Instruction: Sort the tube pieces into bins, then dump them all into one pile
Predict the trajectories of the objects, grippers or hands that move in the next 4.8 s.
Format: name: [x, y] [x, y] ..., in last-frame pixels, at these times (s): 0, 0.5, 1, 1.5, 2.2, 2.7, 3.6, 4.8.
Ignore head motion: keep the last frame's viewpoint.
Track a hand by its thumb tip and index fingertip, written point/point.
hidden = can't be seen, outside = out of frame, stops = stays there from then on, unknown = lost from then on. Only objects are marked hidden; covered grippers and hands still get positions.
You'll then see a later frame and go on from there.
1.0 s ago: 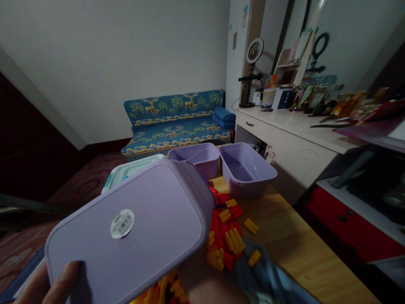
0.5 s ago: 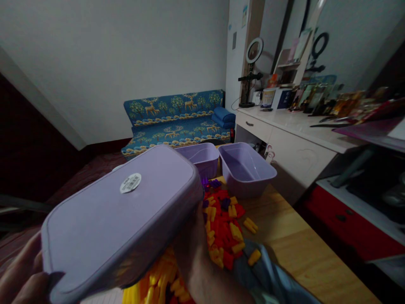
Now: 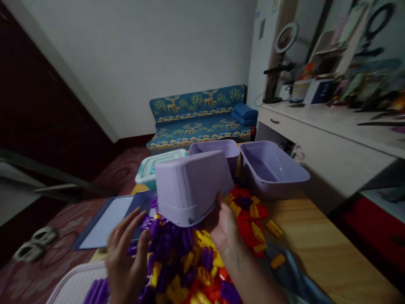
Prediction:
large lavender ribbed bin: [192, 186] [186, 191] [183, 186] [150, 202] outside outside [371, 282] outside
left hand: [147, 231]/[145, 213] [158, 227]/[161, 212] [162, 228]/[162, 214] [159, 243]/[161, 233] [168, 279]/[171, 247] [151, 293]/[157, 254] outside outside
right hand: [214, 193]/[204, 188] [214, 196]/[204, 188] [214, 194]/[204, 185] [217, 191]/[202, 185] outside [339, 264]/[327, 257] outside/[356, 280] outside/[261, 280]

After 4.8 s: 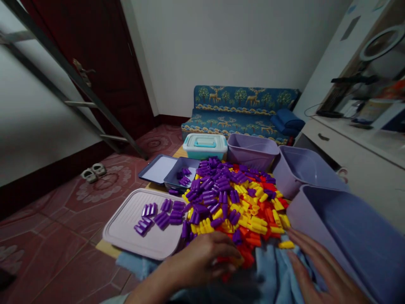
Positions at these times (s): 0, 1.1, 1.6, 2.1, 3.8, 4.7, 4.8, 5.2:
pale lilac ribbed lid: [147, 222] [149, 224] [143, 222] [169, 200] [141, 215] [165, 197] stops
small bunch of purple tube pieces: [158, 216] [158, 218] [155, 215] [181, 194] hidden hidden hidden hidden
right hand: [292, 258]/[289, 235] [177, 259]/[173, 258] [175, 253]/[167, 246] [203, 220]/[192, 210] [156, 232]/[151, 224] [202, 183]/[199, 176] [212, 163]/[211, 158] [224, 151]/[225, 150]

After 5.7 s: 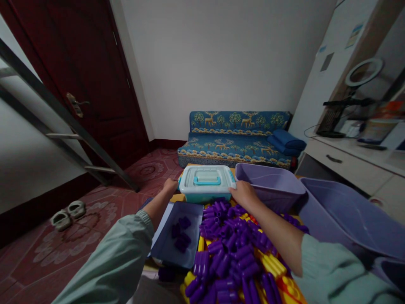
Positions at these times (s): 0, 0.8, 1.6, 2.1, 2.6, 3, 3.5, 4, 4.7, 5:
turquoise storage box: [207, 189] [207, 189] [207, 189] [207, 189] [205, 182] [206, 181] [208, 182] [207, 177] [201, 170] [216, 155]
white lid with turquoise handle: [207, 178] [207, 176] [214, 164] [192, 163] [172, 162] [157, 162] [169, 169] [168, 175] [187, 181] [196, 183]
bunch of green tube pieces: hidden hidden [204, 183] [204, 183] [203, 180] [204, 181] [206, 180] [204, 176] [198, 167] [214, 152]
left hand: [183, 180]/[180, 181] [188, 173]/[182, 175] [202, 151]/[200, 153] unknown
right hand: [230, 189]/[234, 189] [231, 184]/[232, 192] [231, 194]/[225, 192] [216, 195]/[213, 191] [216, 190]/[212, 193] [224, 193]/[217, 196] [227, 193]/[220, 197] [221, 188]/[216, 192] [218, 180]/[217, 185] [240, 172]/[240, 177]

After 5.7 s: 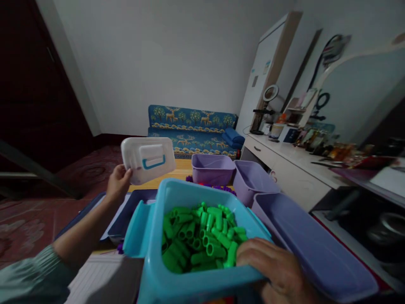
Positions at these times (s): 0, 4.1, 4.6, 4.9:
turquoise storage box: [199, 241] hidden hidden [229, 199]
white lid with turquoise handle: [149, 159] [123, 232] stops
bunch of green tube pieces: [201, 236] [232, 223] stops
left hand: [135, 170]/[132, 169] outside/[131, 277] outside/[134, 276] [132, 291]/[137, 252]

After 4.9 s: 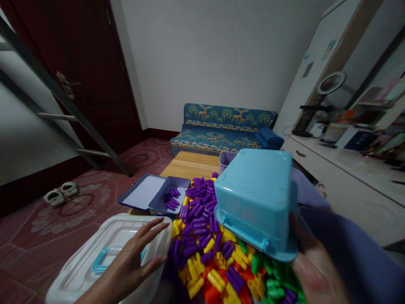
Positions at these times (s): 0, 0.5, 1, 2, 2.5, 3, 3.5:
turquoise storage box: [256, 198] [200, 138] [188, 145] [197, 154] [198, 162] stops
left hand: [163, 253]/[168, 225] [154, 140]/[154, 137] [175, 159]/[170, 152] [188, 158]/[183, 153] [185, 159]/[183, 157] [186, 164]/[185, 162] [203, 167]/[203, 162]
right hand: [290, 226]/[284, 202] [208, 151]/[205, 149] [196, 156]/[195, 158] [200, 175]/[206, 181] [204, 180]/[207, 184] [213, 180]/[209, 181] [215, 185]/[212, 185]

